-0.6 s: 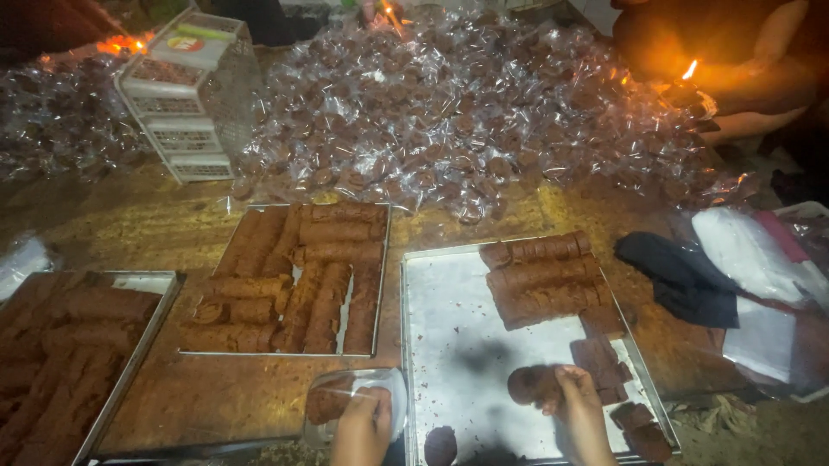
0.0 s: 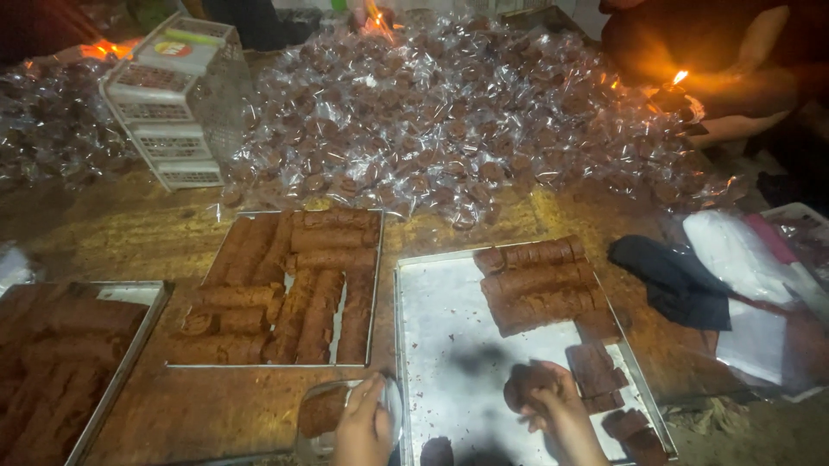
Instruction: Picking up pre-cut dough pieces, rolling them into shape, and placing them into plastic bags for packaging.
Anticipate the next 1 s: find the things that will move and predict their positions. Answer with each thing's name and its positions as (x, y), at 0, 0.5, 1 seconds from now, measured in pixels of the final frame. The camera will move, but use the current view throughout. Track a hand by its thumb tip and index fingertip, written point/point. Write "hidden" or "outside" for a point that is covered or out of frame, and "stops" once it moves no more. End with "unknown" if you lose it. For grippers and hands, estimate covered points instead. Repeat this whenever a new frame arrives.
round brown dough slice: (538, 383) (477, 438) (460, 296)
small clear plastic bag: (352, 412) (475, 434) (461, 296)
left hand: (376, 410)/(382, 378) (465, 405)/(465, 399) (507, 446)/(506, 429)
right hand: (535, 391)/(539, 368) (472, 426)/(456, 422) (508, 382)/(501, 345)

